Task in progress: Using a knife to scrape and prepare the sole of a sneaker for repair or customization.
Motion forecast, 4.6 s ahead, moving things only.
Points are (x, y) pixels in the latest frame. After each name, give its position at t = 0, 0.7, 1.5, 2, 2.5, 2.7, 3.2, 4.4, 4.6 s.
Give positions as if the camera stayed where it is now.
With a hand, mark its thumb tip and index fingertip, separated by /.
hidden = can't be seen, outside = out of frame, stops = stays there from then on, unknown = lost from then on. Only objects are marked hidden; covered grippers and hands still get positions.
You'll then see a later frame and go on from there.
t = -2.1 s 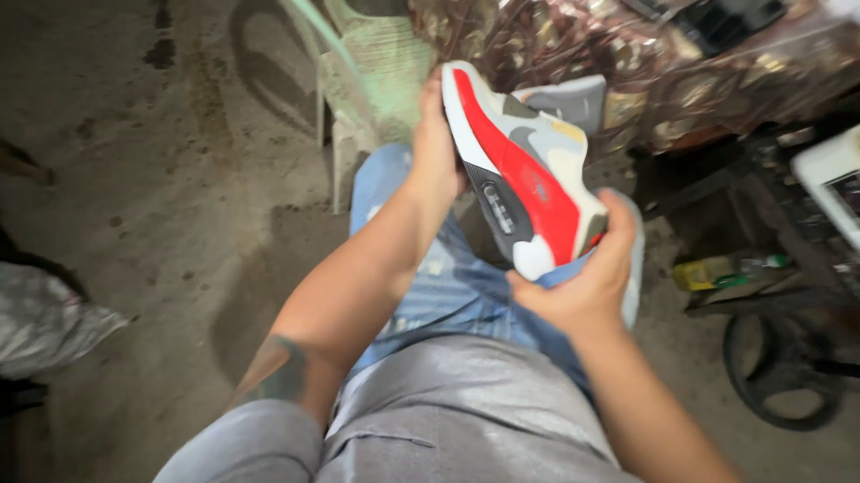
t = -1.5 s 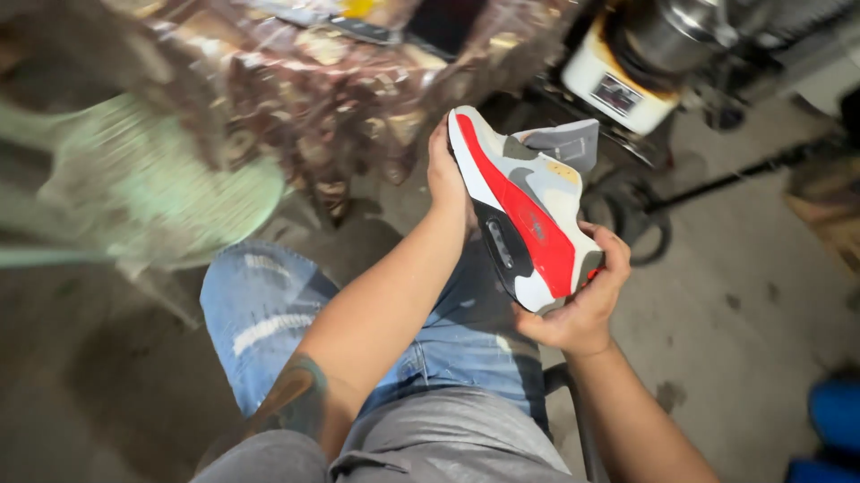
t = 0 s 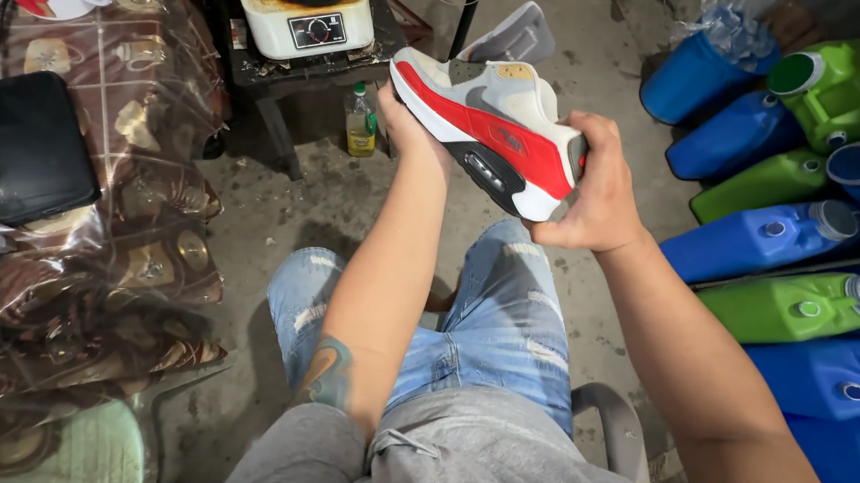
red, white and grey sneaker: (490, 127) (600, 127) (627, 86) (644, 79) (582, 161) (566, 183) (558, 222) (491, 320) (494, 371)
left hand: (385, 74)/(411, 63) (584, 190)/(560, 124) (630, 150)/(555, 29) (661, 135)/(575, 27) (599, 172)/(504, 97) (598, 187)/(492, 128) (593, 220)/(449, 168) (507, 314)/outside (531, 361)/outside
right hand: (526, 214)/(574, 120) (588, 160)/(645, 58) (649, 106)/(665, 13) (666, 92)/(674, 19) (608, 140)/(559, 73) (588, 161)/(532, 107) (581, 187)/(502, 140) outside/(859, 264) outside

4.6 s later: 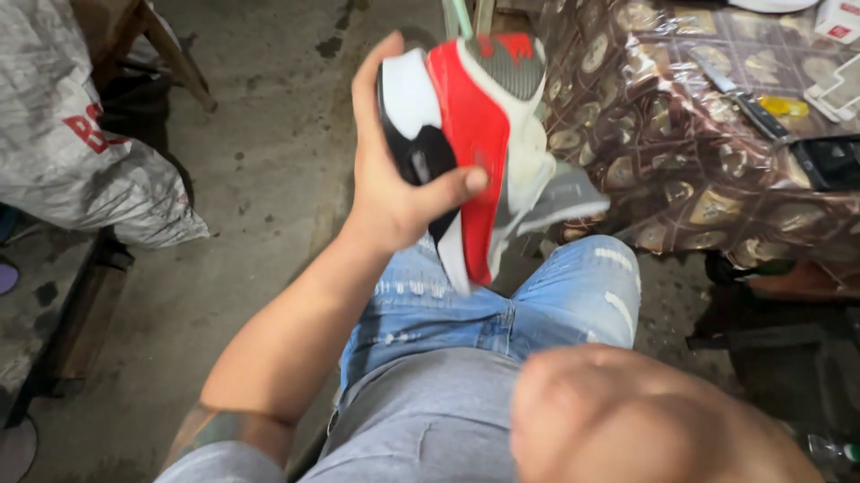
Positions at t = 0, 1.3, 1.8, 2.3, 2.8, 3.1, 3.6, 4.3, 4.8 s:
red, white and grey sneaker: (473, 161) (456, 230) (414, 193) (319, 133) (284, 112) (324, 118) (398, 121) (457, 94) (430, 122)
left hand: (478, 181)/(389, 56) (441, 293)/(440, 145) (417, 266)/(373, 131) (349, 179)/(265, 79) (326, 145)/(200, 62) (378, 168)/(194, 103) (401, 202)/(250, 158) (371, 222)/(369, 160) (408, 258)/(425, 202)
right hand: outside (454, 295)/(474, 162) (426, 276)/(504, 116) (504, 464)/(495, 437) (577, 409)/(514, 439) (485, 261)/(458, 223) (465, 205)/(404, 112) (435, 228)/(474, 102) (500, 124)/(439, 101)

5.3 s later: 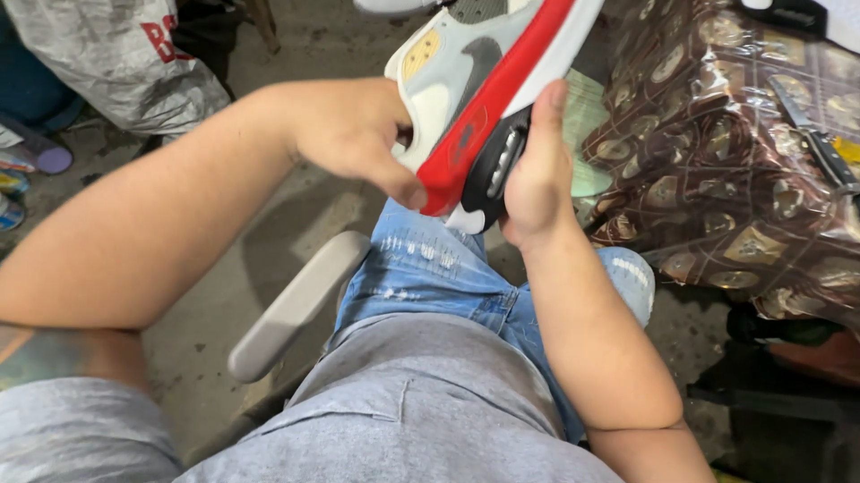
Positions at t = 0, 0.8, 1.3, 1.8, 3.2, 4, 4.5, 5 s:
red, white and grey sneaker: (477, 94) (432, 126) (430, 122) (426, 128) (464, 36) (490, 10) (494, 29) (517, 23)
left hand: (410, 203)/(440, 171) (434, 173)/(435, 173) (436, 161)/(435, 171) (433, 165)/(419, 181) outside/(497, 27) unknown
right hand: (566, 87)/(483, 73) (474, 116)/(438, 115) (469, 112)/(433, 117) (467, 116)/(433, 119) (535, 56)/(471, 25) (544, 28)/outside (541, 28)/outside (540, 56)/(534, 8)

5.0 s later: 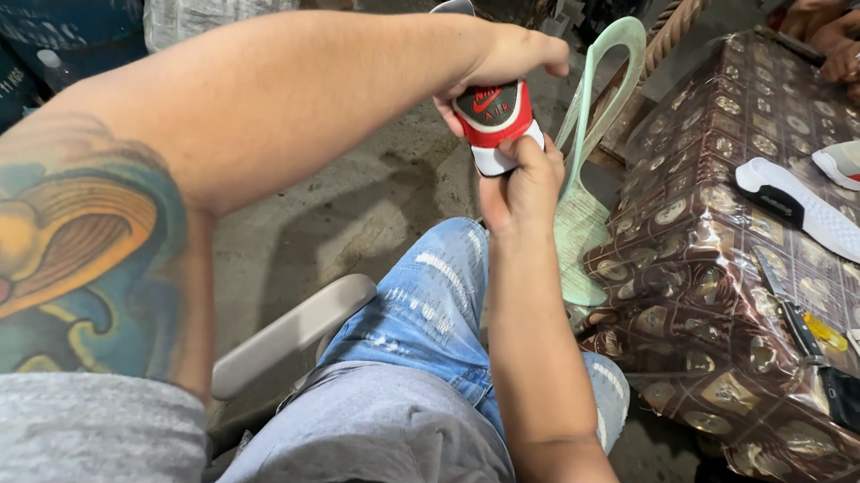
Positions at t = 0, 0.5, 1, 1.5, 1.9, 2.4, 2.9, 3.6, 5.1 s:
red, white and grey sneaker: (494, 114) (558, 121) (511, 183) (529, 247) (495, 296) (498, 307) (495, 301) (505, 301) (495, 318)
left hand: (563, 68)/(523, 104) (624, 87)/(597, 97) (461, 327)/(486, 255) (454, 354)/(474, 299) (503, 279)/(499, 221) (529, 286)/(537, 257) (502, 276)/(505, 250) (537, 286)/(539, 247) (492, 312)/(531, 284)
right hand: (508, 142)/(509, 108) (561, 186)/(600, 137) (530, 254)/(555, 200) (524, 268)/(539, 234) (501, 312)/(501, 280) (494, 327)/(500, 287) (537, 301)/(540, 262) (541, 290)/(547, 273) (571, 307)/(603, 300)

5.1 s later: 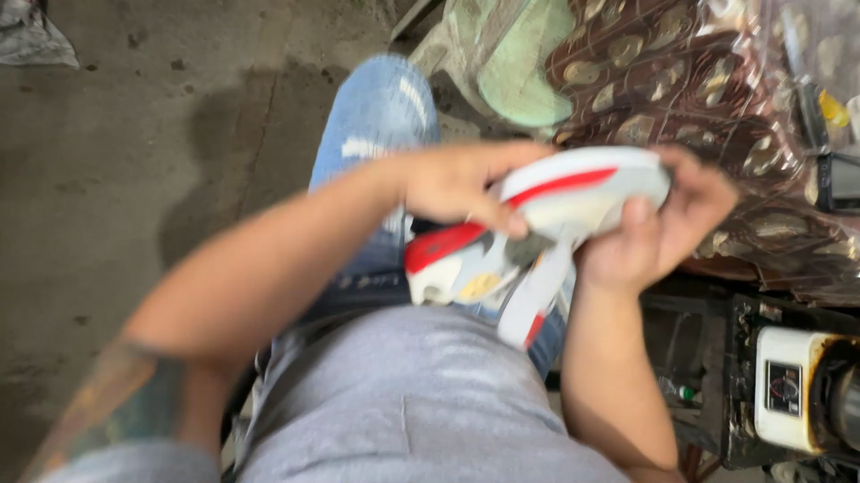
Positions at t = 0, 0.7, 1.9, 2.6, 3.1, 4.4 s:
red, white and grey sneaker: (531, 225) (585, 275) (680, 313) (678, 320) (638, 323) (629, 314)
left hand: (531, 228)/(571, 162) (440, 346)/(468, 230) (605, 385)/(621, 241) (580, 430)/(587, 279) (549, 399)/(567, 291) (533, 397)/(579, 247)
right hand: (645, 200)/(685, 172) (738, 216)/(737, 188) (835, 279)/outside (815, 282)/(838, 255) (800, 276)/(820, 254) (797, 265)/(768, 225)

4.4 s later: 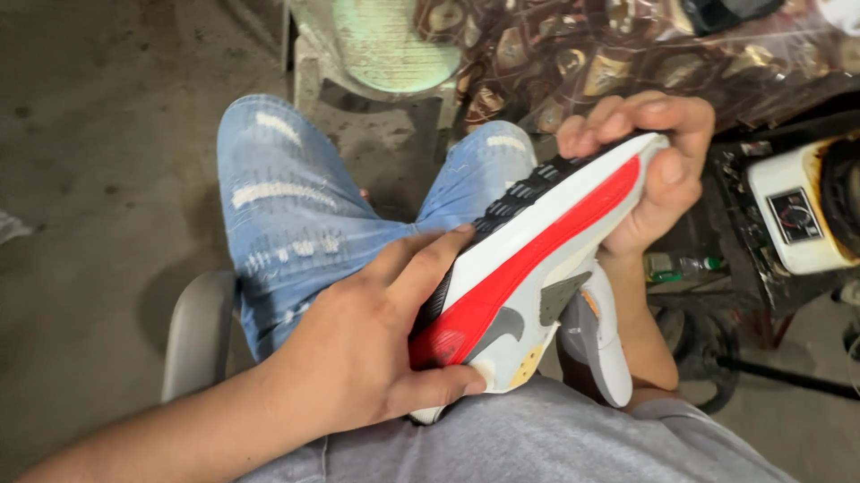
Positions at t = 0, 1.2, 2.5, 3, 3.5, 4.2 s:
red, white and grey sneaker: (535, 275) (554, 246) (283, 134) (232, 122) (191, 152) (200, 125)
left hand: (471, 390)/(457, 232) (463, 365)/(454, 190) (264, 161)/(286, 150) (267, 154)/(270, 136) (190, 195)/(197, 181) (297, 188)/(302, 176)
right hand: (673, 166)/(639, 135) (709, 164)/(681, 147) (334, 31)/(341, 37) (224, 18)/(216, 5) (249, 16)/(255, 1) (508, 90)/(524, 163)

